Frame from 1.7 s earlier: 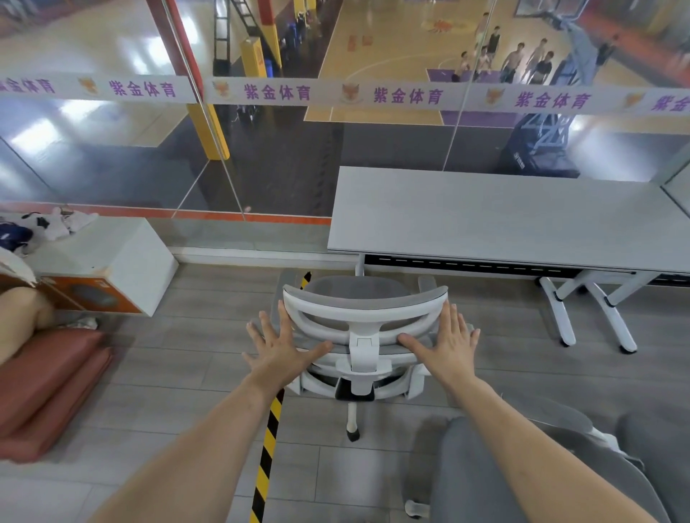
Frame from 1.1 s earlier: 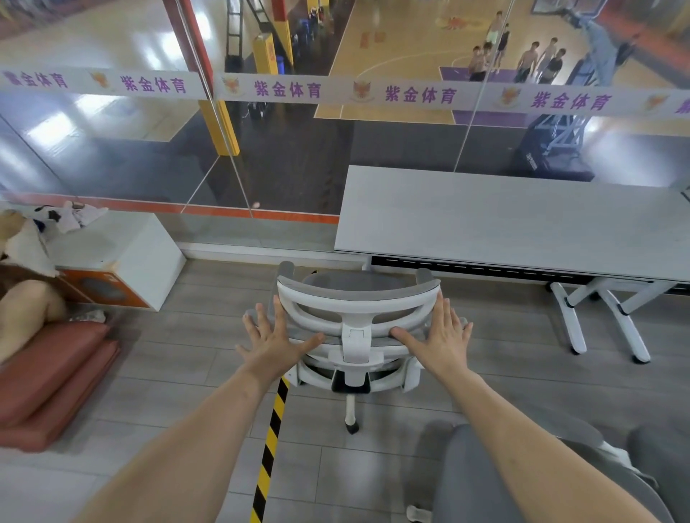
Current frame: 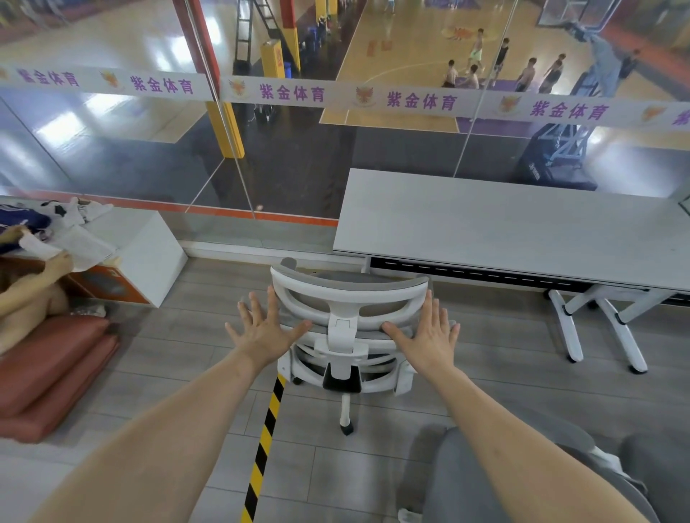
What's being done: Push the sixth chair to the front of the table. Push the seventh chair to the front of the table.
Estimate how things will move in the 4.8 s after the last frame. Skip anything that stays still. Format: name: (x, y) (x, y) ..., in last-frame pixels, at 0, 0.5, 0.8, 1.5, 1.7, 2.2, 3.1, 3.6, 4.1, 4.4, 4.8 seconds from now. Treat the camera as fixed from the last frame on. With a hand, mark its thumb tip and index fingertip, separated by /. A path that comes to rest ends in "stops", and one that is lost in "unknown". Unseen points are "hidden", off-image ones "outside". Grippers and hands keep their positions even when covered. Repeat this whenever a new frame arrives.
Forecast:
white-framed gray office chair: (561, 480) (561, 480) (561, 480) (561, 480) (561, 480) outside outside outside outside outside outside
left hand: (313, 319)/(271, 288) (321, 375)/(309, 342) (351, 468)/(340, 426) outside outside outside outside outside outside outside outside
right hand: (387, 322)/(431, 291) (410, 364)/(422, 346) (462, 467)/(471, 425) outside outside outside outside outside outside outside outside

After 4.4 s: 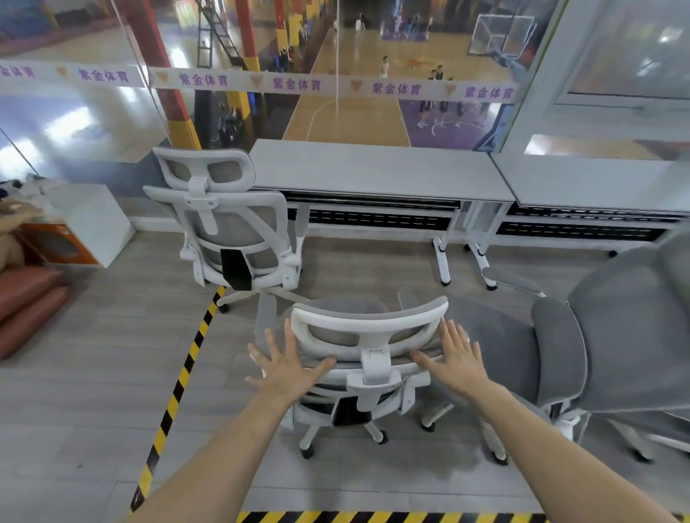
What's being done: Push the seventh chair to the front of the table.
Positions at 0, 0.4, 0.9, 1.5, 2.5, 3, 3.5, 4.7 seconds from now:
white-framed gray office chair: (358, 369) (378, 350) (375, 316) (384, 282) (383, 244) (382, 239) (378, 238) (377, 245)
left hand: (336, 356)/(285, 320) (363, 323)/(318, 286) (373, 276)/(327, 253) (375, 230)/(339, 210) (375, 190)/(346, 171) (376, 187)/(347, 169) (383, 197)/(362, 189) (570, 287)/(552, 271)
right hand: (414, 349)/(443, 316) (434, 327)/(462, 304) (436, 282)/(459, 261) (429, 234)/(450, 223) (420, 193)/(440, 187) (419, 189)/(438, 182) (431, 199)/(438, 192) (662, 293)/(656, 285)

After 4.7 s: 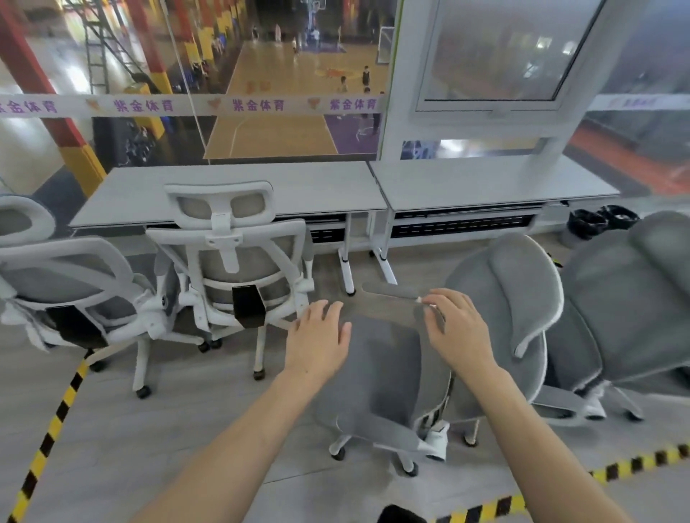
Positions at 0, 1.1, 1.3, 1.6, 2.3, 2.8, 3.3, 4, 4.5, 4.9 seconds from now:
white-framed gray office chair: (442, 367) (540, 354) (536, 355) (524, 368) (489, 392) (462, 379) (461, 333) (454, 266) (438, 238) (434, 232)
left hand: (345, 321)/(337, 302) (551, 307)/(535, 311) (542, 311)/(533, 314) (506, 331)/(505, 332) (414, 355)/(396, 331) (430, 378)/(365, 353) (434, 329)/(381, 304) (435, 260)/(381, 254) (417, 238)/(379, 222) (414, 230)/(376, 217)
right hand: (431, 312)/(426, 304) (557, 281)/(540, 275) (554, 286)/(538, 279) (535, 311)/(524, 303) (488, 346)/(483, 319) (495, 351)/(498, 317) (490, 316)/(499, 290) (479, 255)/(484, 240) (462, 228)/(469, 218) (459, 220)/(467, 212)

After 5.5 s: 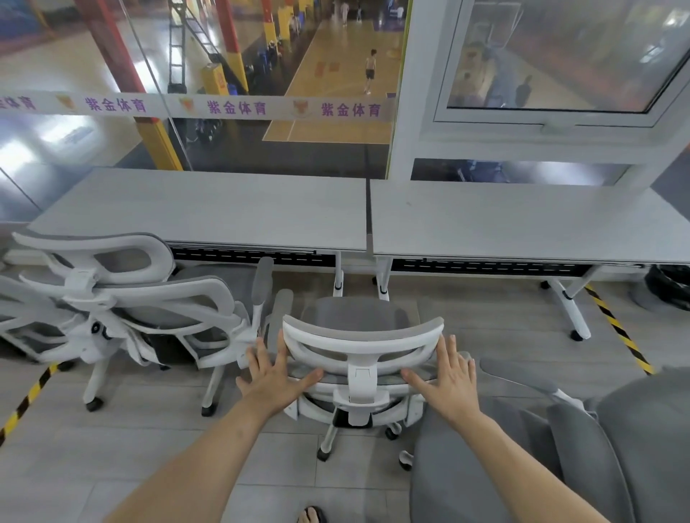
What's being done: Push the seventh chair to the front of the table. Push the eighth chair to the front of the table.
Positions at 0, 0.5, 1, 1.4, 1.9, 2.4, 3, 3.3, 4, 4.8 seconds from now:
white-framed gray office chair: (358, 375) (360, 372) (366, 349) (364, 334) (360, 323) (358, 317) (356, 318) (355, 328) stops
white-framed gray office chair: (566, 453) (566, 453) (566, 453) (566, 453) (566, 453) (566, 453) (566, 453) (566, 453) (566, 453) outside
left hand: (324, 370)/(278, 330) (328, 367)/(285, 328) (338, 335)/(298, 301) (336, 316)/(296, 285) (331, 299)/(293, 270) (330, 294)/(293, 265) (335, 320)/(317, 300) (364, 366)/(347, 343) outside outside
right hand: (406, 369)/(440, 331) (410, 365)/(444, 329) (411, 333)/(444, 304) (405, 311)/(435, 285) (399, 297)/(427, 273) (396, 289)/(424, 265) (421, 316)/(430, 299) (464, 364)/(461, 347) outside outside

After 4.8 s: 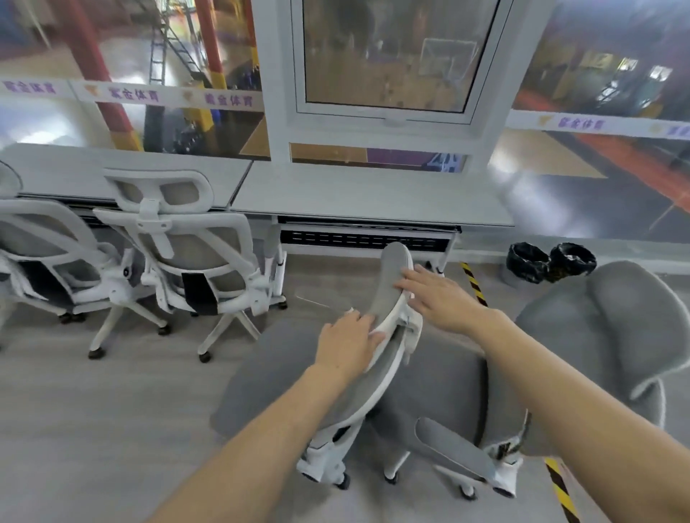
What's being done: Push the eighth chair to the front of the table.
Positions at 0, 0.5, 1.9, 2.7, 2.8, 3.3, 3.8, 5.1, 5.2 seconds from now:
white-framed gray office chair: (345, 372) (339, 377) (304, 392) (331, 352) (336, 346) (351, 321) (356, 304) (355, 268) (354, 267)
left hand: (382, 330)/(371, 326) (360, 335)/(363, 331) (235, 380)/(206, 344) (288, 320)/(259, 290) (298, 311)/(268, 284) (327, 275)/(296, 259) (334, 257)/(308, 239) (336, 218)/(312, 205) (336, 216)/(312, 204)
right hand: (412, 300)/(396, 283) (400, 307)/(394, 296) (323, 374)/(370, 333) (361, 316)/(397, 293) (369, 307)/(402, 285) (388, 277)/(416, 259) (391, 257)/(418, 242) (385, 216)/(407, 207) (385, 214)/(406, 206)

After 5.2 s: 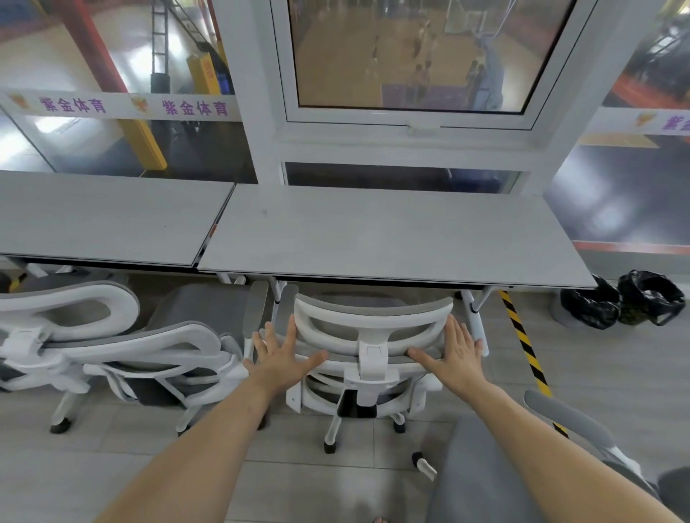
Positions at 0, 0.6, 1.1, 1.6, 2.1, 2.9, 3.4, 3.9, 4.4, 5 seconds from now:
white-framed gray office chair: (561, 480) (561, 480) (561, 480) (561, 480) (561, 480) outside outside outside outside outside
left hand: (329, 353)/(292, 316) (327, 345)/(292, 315) (344, 376)/(324, 349) outside/(399, 490) outside outside outside outside outside outside
right hand: (412, 346)/(447, 312) (412, 342)/(446, 309) (441, 359)/(446, 336) (524, 512)/(514, 474) outside outside outside outside outside outside

